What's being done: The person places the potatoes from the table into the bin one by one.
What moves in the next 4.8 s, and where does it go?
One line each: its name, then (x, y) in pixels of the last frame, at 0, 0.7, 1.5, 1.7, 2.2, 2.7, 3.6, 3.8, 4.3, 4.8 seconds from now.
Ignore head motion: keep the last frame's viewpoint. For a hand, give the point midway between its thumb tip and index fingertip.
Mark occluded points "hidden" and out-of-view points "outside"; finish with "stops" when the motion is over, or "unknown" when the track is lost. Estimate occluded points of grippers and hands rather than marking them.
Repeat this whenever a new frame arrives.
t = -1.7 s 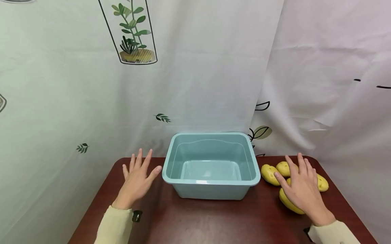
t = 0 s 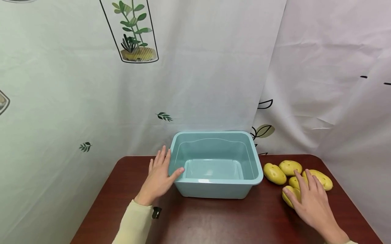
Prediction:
right hand: (291, 181) (291, 187) (293, 193) (293, 194) (295, 196) stops

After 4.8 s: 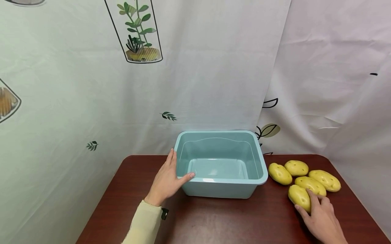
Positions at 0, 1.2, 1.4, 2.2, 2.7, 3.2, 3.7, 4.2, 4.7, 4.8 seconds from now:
yellow potato: (299, 197) (299, 194) (298, 193) (297, 190) (296, 187) (296, 185) (295, 182) (293, 178) (292, 175) (291, 175)
right hand: (302, 198) (302, 194) (302, 193) (300, 189) (299, 188) (299, 186) (298, 184) (296, 181) (293, 178) (293, 178)

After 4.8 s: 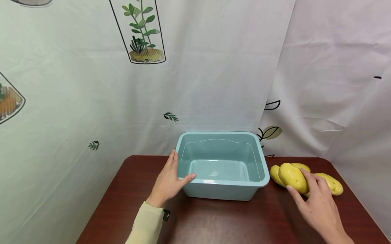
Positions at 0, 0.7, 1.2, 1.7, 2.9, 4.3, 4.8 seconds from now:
yellow potato: (293, 178) (290, 174) (287, 172) (283, 171) (273, 165) (255, 164) (250, 164)
right hand: (295, 180) (291, 177) (288, 174) (285, 172) (275, 168) (256, 167) (250, 167)

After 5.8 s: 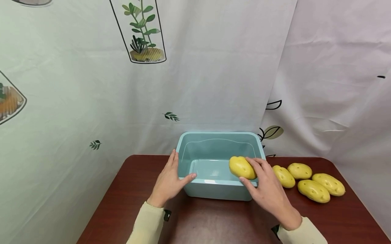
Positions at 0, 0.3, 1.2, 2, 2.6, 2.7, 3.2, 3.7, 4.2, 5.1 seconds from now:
yellow potato: (242, 167) (242, 169) (222, 172) stops
right hand: (241, 170) (241, 171) (242, 173) (250, 174) (260, 175) (263, 175) (274, 175) (283, 177) stops

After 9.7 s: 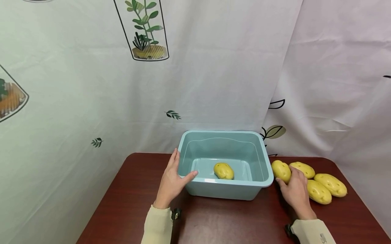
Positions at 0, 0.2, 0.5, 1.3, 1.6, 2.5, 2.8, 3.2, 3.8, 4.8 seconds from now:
yellow potato: (282, 171) (282, 170) (282, 169) (282, 167) (283, 167) (284, 165) (285, 164) (285, 163) (282, 161) (278, 159)

